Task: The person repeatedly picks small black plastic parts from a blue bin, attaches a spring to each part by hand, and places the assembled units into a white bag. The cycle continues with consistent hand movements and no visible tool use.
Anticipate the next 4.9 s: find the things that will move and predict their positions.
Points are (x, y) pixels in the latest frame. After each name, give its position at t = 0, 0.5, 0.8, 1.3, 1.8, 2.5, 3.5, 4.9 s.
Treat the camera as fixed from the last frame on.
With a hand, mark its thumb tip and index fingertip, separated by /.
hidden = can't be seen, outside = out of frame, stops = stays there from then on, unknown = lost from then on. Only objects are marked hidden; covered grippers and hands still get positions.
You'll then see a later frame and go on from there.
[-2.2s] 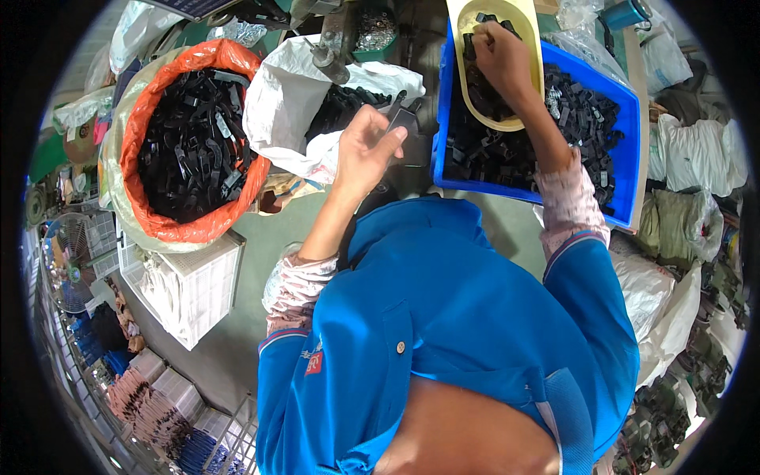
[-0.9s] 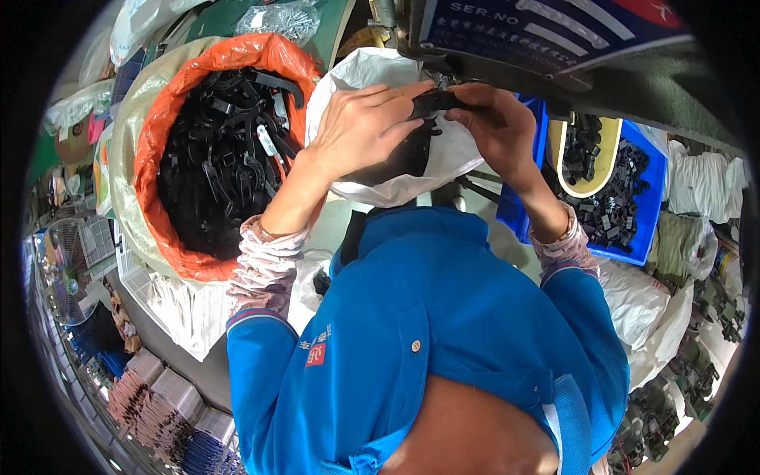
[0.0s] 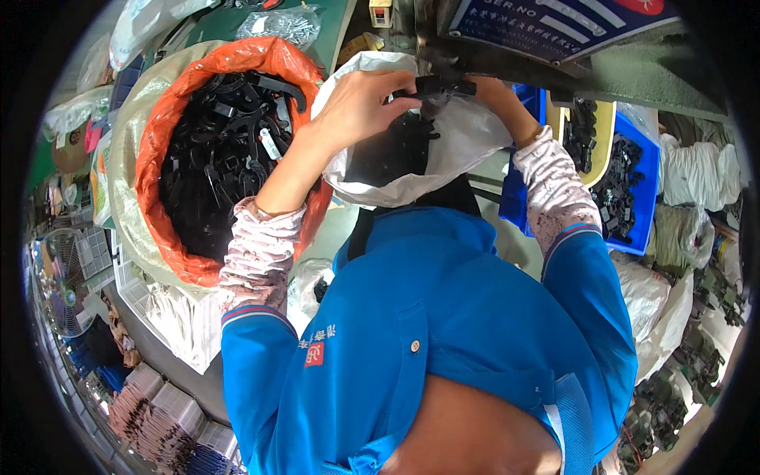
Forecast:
black curved plastic lever: (416, 88) (400, 102) hidden hidden hidden hidden hidden hidden
black curved plastic lever: hidden hidden hidden (233, 135) (317, 161) (540, 235) (553, 202) (531, 180)
small black plastic slider: hidden hidden hidden hidden hidden hidden (601, 203) (562, 192)
small metal coil spring: hidden hidden hidden hidden hidden hidden (575, 205) (550, 187)
left hand: (414, 104)/(408, 89) (396, 115)/(391, 97) (262, 132)/(246, 126) (229, 169)/(223, 153) (337, 177)/(324, 138) (567, 221)/(562, 215) (561, 210)/(569, 194) (547, 191)/(542, 185)
right hand: (467, 78)/(459, 61) (468, 73)/(465, 55) (479, 67)/(479, 55) (455, 78)/(448, 79) (537, 178)/(538, 175) (567, 243)/(573, 230) (584, 207)/(580, 205) (573, 196)/(568, 180)

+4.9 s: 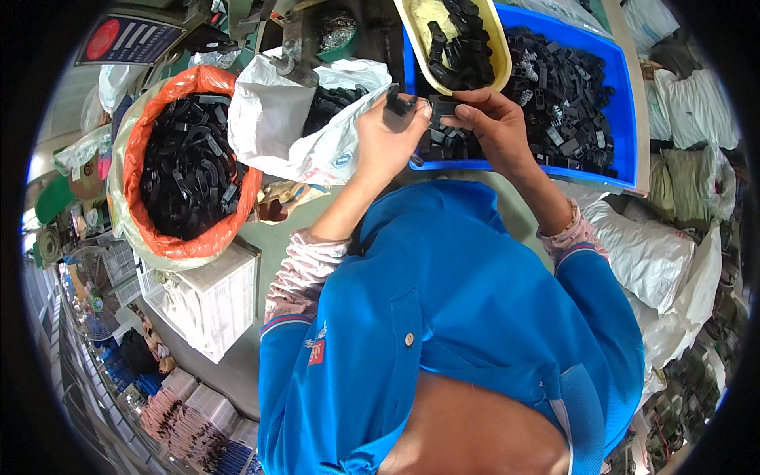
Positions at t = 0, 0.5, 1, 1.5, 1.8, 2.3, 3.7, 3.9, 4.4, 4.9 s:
black curved plastic lever: (399, 107) (398, 136) (412, 152) (410, 149) (420, 117) (398, 109) (289, 96) (280, 98) (268, 78) (281, 63)
small black plastic slider: (446, 109) (465, 87) (443, 95) (431, 105) hidden hidden hidden hidden hidden hidden
small metal coil spring: (427, 108) (450, 93) hidden hidden hidden hidden hidden hidden hidden hidden
black plastic joint piece: hidden hidden hidden hidden hidden hidden (320, 73) (312, 73) (294, 64) (304, 53)
left hand: (426, 113)/(420, 109) (396, 101)/(411, 90) (425, 136)/(434, 115) (424, 133)/(424, 121) (432, 125)/(424, 109) (411, 124)/(391, 124) (296, 111)/(281, 118) (287, 109)/(272, 113) (266, 95)/(255, 94) (279, 78)/(282, 57)
right hand: (461, 109)/(454, 95) (483, 81)/(467, 69) (458, 81)/(451, 77) (439, 103)/(440, 96) (436, 110)/(437, 109) (469, 50)/(472, 34) (326, 83)/(317, 67) (318, 80)/(307, 63) (298, 72)/(291, 58) (303, 62)/(304, 49)

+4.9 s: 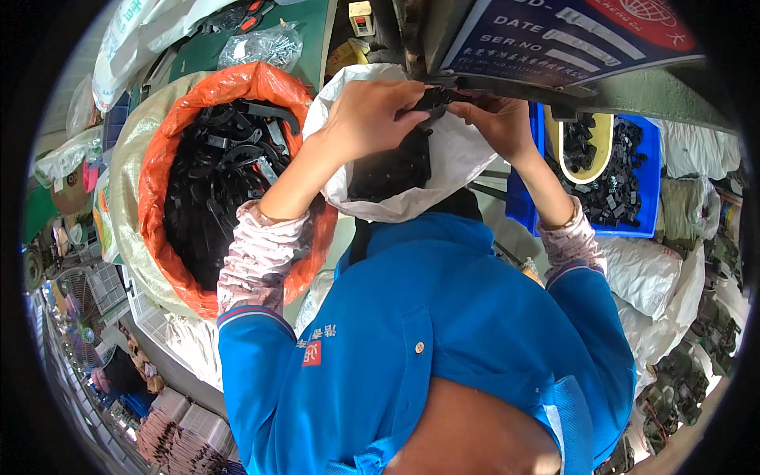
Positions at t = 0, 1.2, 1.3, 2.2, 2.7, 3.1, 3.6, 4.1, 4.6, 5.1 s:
black curved plastic lever: (424, 100) (389, 131) (394, 122) hidden hidden hidden hidden hidden hidden hidden
black plastic joint piece: (454, 97) (445, 95) (432, 101) hidden hidden hidden hidden hidden hidden hidden
black curved plastic lever: hidden hidden hidden (389, 183) (526, 212) (541, 216) (564, 197) (553, 190) (551, 195) (538, 194)
small black plastic slider: hidden hidden hidden hidden hidden hidden hidden hidden (599, 186) (574, 183)
small metal coil spring: hidden hidden hidden hidden hidden hidden hidden (588, 164) (573, 197) (552, 182)
left hand: (419, 117)/(424, 93) (385, 143)/(376, 125) (363, 150)/(346, 131) (383, 159)/(381, 141) (550, 191)/(547, 185) (568, 199)/(566, 189) (580, 205)/(575, 191) (571, 203)/(566, 185) (566, 211)/(567, 190) (556, 202)/(552, 182)
right hand: (451, 108)/(452, 91) (460, 62)/(460, 51) (461, 57)/(462, 48) (442, 119)/(440, 110) (577, 181)/(575, 169) (578, 187)/(579, 175) (588, 199)/(587, 193) (596, 181)/(597, 179) (585, 201)/(583, 198) (565, 179)/(555, 171)

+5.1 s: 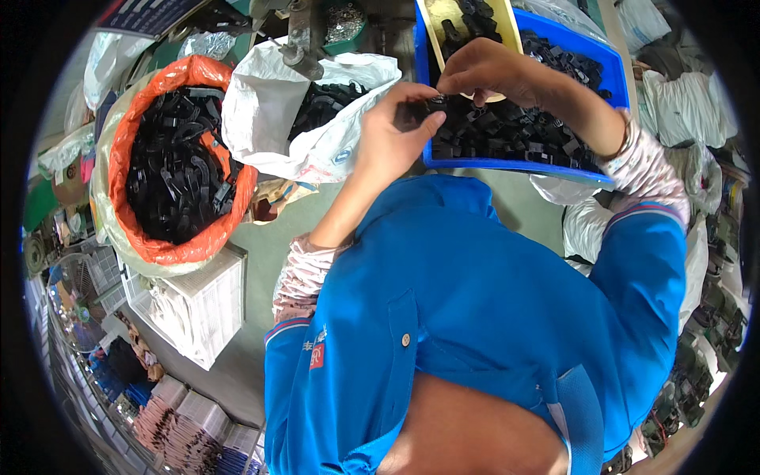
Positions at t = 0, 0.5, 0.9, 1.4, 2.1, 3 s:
black curved plastic lever: (412, 113) (389, 106) (374, 97) (378, 141) (414, 154) (415, 116)
small black plastic slider: (469, 100) (434, 103) (432, 95) (450, 84) (437, 97) (433, 101)
small metal coil spring: (437, 101) (417, 97) (414, 95) (431, 86) hidden hidden
left hand: (440, 120)/(428, 97) (409, 104)/(404, 96) (409, 96)/(405, 96) (392, 111)/(390, 103) (428, 139)/(430, 116) (423, 128)/(407, 112)
right hand: (444, 90)/(443, 90) (447, 104)/(435, 95) (446, 99)/(437, 85) (469, 80)/(451, 73) (443, 82)/(430, 75) (433, 98)/(435, 104)

